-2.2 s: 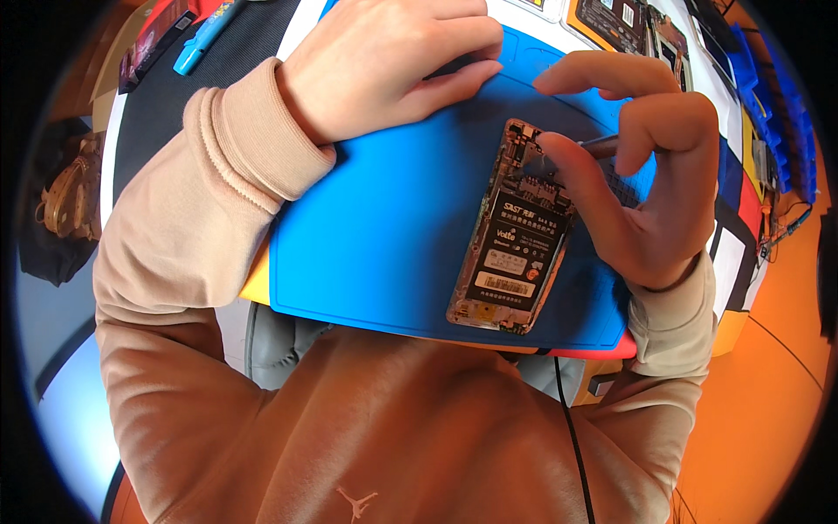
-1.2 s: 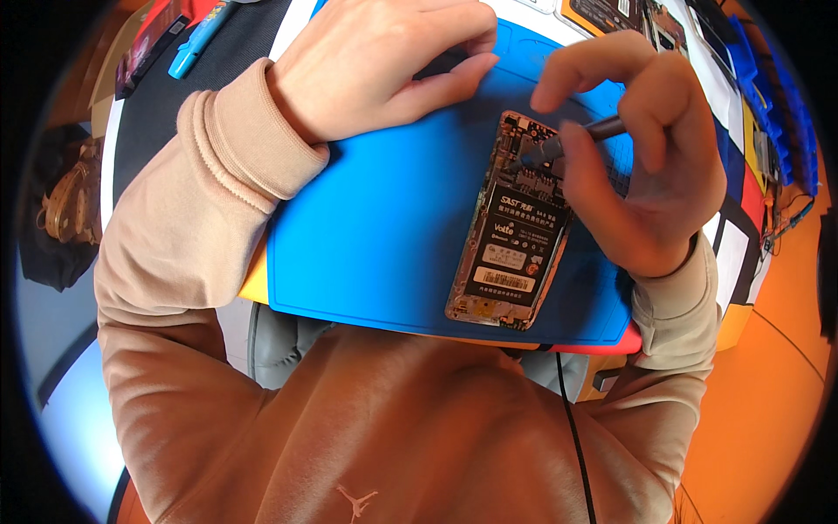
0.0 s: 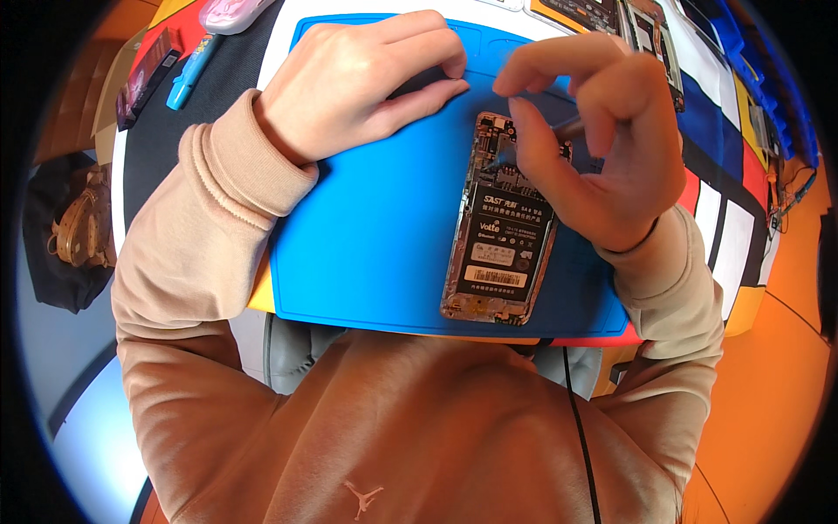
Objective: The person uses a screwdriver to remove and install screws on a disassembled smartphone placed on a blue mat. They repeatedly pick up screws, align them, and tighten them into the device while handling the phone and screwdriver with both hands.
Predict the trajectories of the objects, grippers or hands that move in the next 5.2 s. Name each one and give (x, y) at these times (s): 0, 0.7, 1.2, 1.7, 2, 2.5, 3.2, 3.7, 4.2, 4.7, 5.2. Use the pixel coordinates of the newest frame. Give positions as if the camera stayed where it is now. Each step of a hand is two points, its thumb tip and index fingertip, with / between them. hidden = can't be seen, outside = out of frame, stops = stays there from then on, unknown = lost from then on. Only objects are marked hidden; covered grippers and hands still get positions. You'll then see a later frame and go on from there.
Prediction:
gray metal precision screwdriver: (567, 130) (568, 112) (567, 84) (555, 86) (587, 109) (575, 129) (571, 128) (575, 138) (578, 137) (571, 135) (578, 91)
tiny screw: hidden hidden (470, 94) (467, 96) (484, 120) (495, 147) (495, 149) (492, 149) (493, 151) (490, 151) hidden
left hand: (440, 91)/(444, 70) (458, 98)/(445, 79) (455, 104)/(446, 85) (455, 109)/(442, 88) (451, 144)/(454, 99) (449, 129)/(447, 103) (449, 133)/(446, 104) (457, 170)/(444, 113) (452, 161)/(446, 114) (451, 145)/(451, 112) (449, 143)/(448, 110)
right hand: (539, 116)/(585, 125) (534, 90)/(581, 85) (587, 67)/(608, 52) (558, 72)/(588, 51) (608, 82)/(630, 52) (603, 103)/(619, 63) (595, 101)/(606, 63) (599, 117)/(611, 87) (606, 120)/(615, 86) (590, 117)/(600, 84) (501, 89)/(533, 84)

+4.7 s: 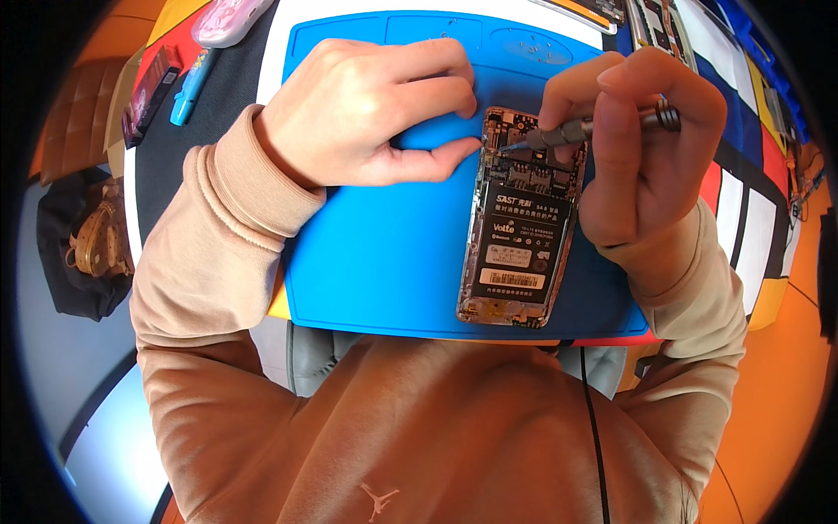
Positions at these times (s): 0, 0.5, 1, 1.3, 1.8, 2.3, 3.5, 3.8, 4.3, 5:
gray metal precision screwdriver: (584, 128) (587, 80) (574, 69) (545, 70) (560, 72) (538, 68) (571, 88) (568, 15) (560, 16) (574, 49)
left hand: (461, 143)/(458, 109) (459, 141)/(455, 107) (454, 156)/(463, 150) (446, 158)/(465, 156) (435, 165)/(460, 160) (434, 169)/(461, 161) (440, 164)/(464, 157) (432, 163)/(472, 152) (450, 99)/(441, 97) (452, 97)/(445, 77)
right hand: (603, 108)/(611, 72) (505, 83)/(538, 76) (521, 104)/(545, 87) (480, 85)/(496, 54) (519, 78)/(545, 51) (504, 92)/(532, 62) (563, 83)/(573, 39) (577, 20)/outside (570, 21)/outside (597, 53)/(581, 28)

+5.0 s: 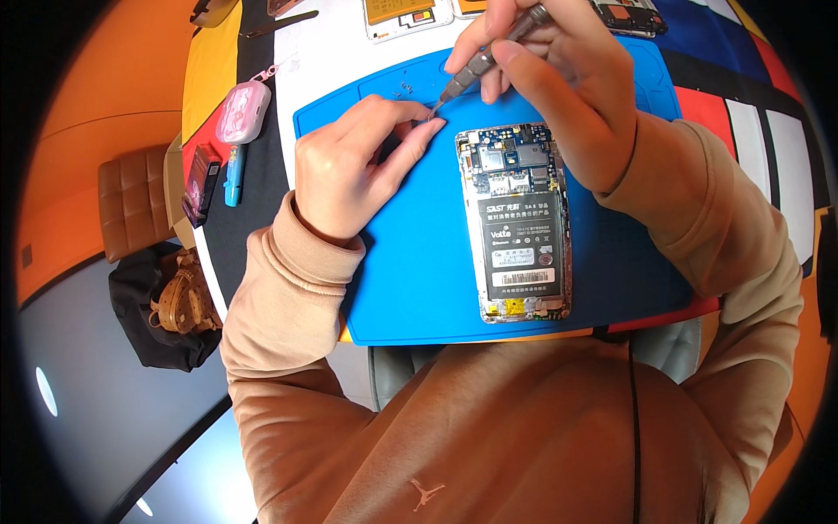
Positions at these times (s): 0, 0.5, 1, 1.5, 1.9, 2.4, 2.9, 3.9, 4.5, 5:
gray metal precision screwdriver: (486, 59) (483, 66) (484, 70) (485, 78) (488, 73) (486, 80) (483, 85) (489, 81) (489, 81) (464, 81)
tiny screw: (431, 115) (431, 116) (430, 119) (460, 137) (459, 135) (451, 138) (446, 140) (462, 141) (463, 141) hidden
left hand: (434, 131)/(421, 118) (433, 130)/(421, 118) (432, 137)/(425, 115) (427, 149)/(444, 135) (430, 155)/(446, 141) (449, 152)/(440, 144) (448, 152)/(435, 146) (441, 155)/(449, 147) stops
right hand: (503, 53)/(485, 35) (501, 69)/(483, 52) (499, 72)/(478, 42) (481, 75)/(449, 20) (481, 76)/(453, 20) (479, 81)/(447, 23) (482, 85)/(448, 37) (486, 75)/(447, 25) (482, 76)/(444, 25) (444, 91)/(409, 59)

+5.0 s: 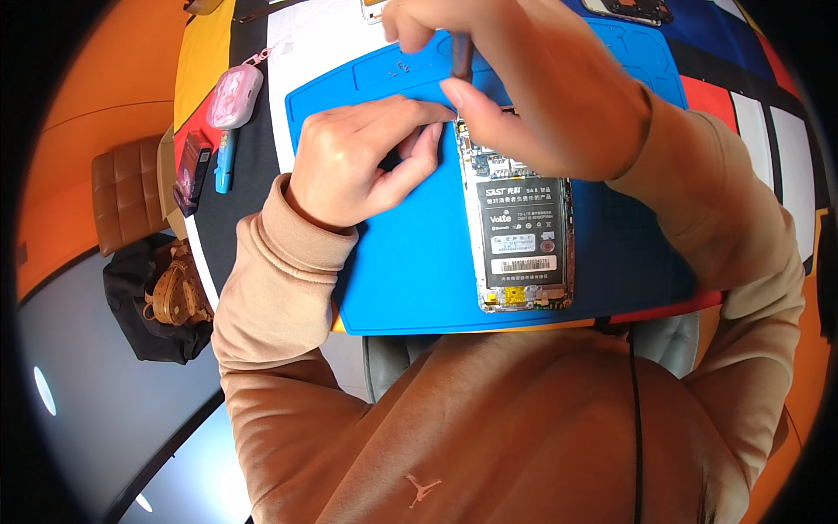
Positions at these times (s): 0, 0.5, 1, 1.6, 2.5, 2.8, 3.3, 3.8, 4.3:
gray metal precision screwdriver: (462, 55) (448, 34) (453, 29) (459, 29) (449, 24) (463, 29) (486, 33) (491, 19) (458, 22)
left hand: (432, 133)/(443, 123) (424, 144)/(449, 122) (421, 145)/(448, 128) stops
right hand: (441, 67)/(404, 31) (448, 56)/(419, 26) (429, 35)/(414, 1) (436, 48)/(429, 1) (434, 56)/outside (434, 63)/outside (445, 53)/(447, 1) outside (462, 11)/(466, 3)

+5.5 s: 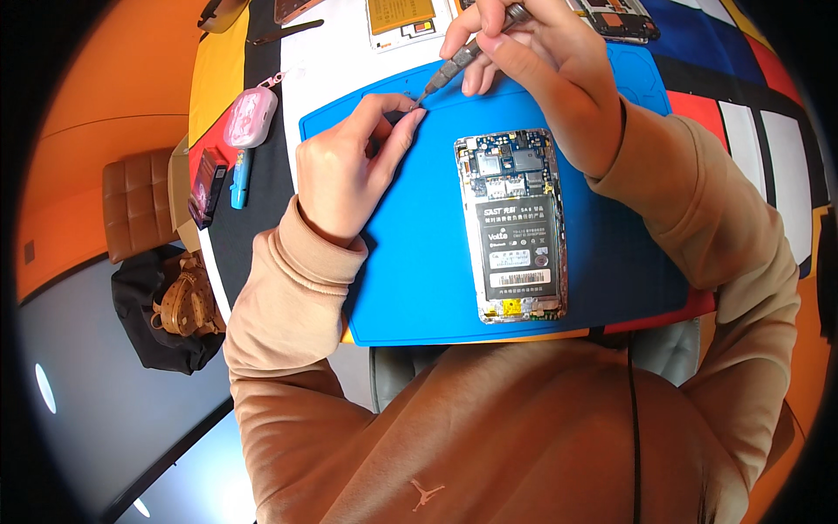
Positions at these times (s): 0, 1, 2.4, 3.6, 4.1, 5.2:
gray metal precision screwdriver: (466, 54) (471, 57) (474, 66) (458, 98) (459, 99) (530, 73)
tiny screw: (418, 105) (424, 109) (448, 171) stops
left hand: (422, 122)/(406, 112) (422, 125)/(412, 115) (423, 132)/(418, 124) (422, 144)/(400, 156) (425, 146)/(400, 158) (430, 145)/(412, 144)
right hand: (485, 45)/(479, 36) (487, 44)/(480, 34) (487, 49)/(480, 40) (483, 100)/(470, 94) (487, 101)/(467, 92) (549, 48)/(527, 29)

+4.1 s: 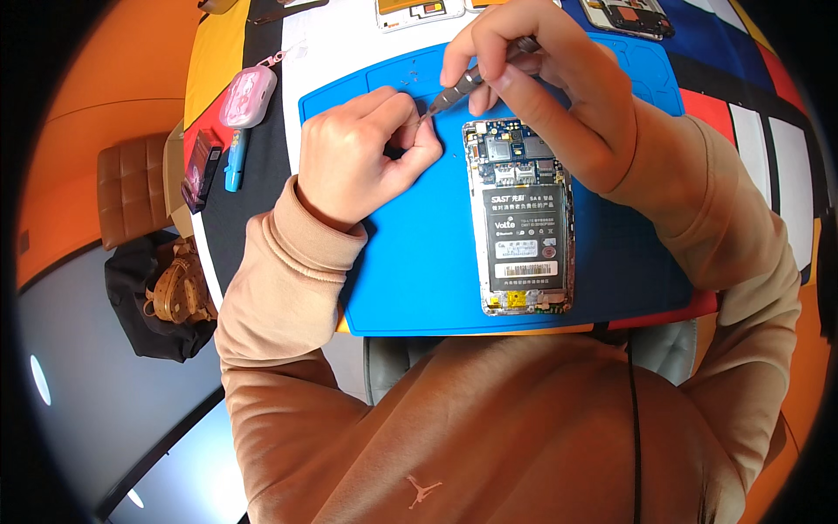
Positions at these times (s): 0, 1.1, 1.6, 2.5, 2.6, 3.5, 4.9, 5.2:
gray metal precision screwdriver: (473, 79) (549, 56) (557, 64) (570, 71) (561, 66) (595, 60) (564, 67) (580, 55)
left hand: (430, 130)/(403, 141) (435, 129)/(417, 127) (427, 128)/(408, 137) (442, 123)/(415, 132) stops
right hand: (502, 82)/(481, 72) (570, 32)/(550, 11) (593, 24)/(572, 7) (578, 63)/outside (569, 74)/(538, 14) (565, 32)/(608, 14) (547, 21)/outside (587, 24)/outside

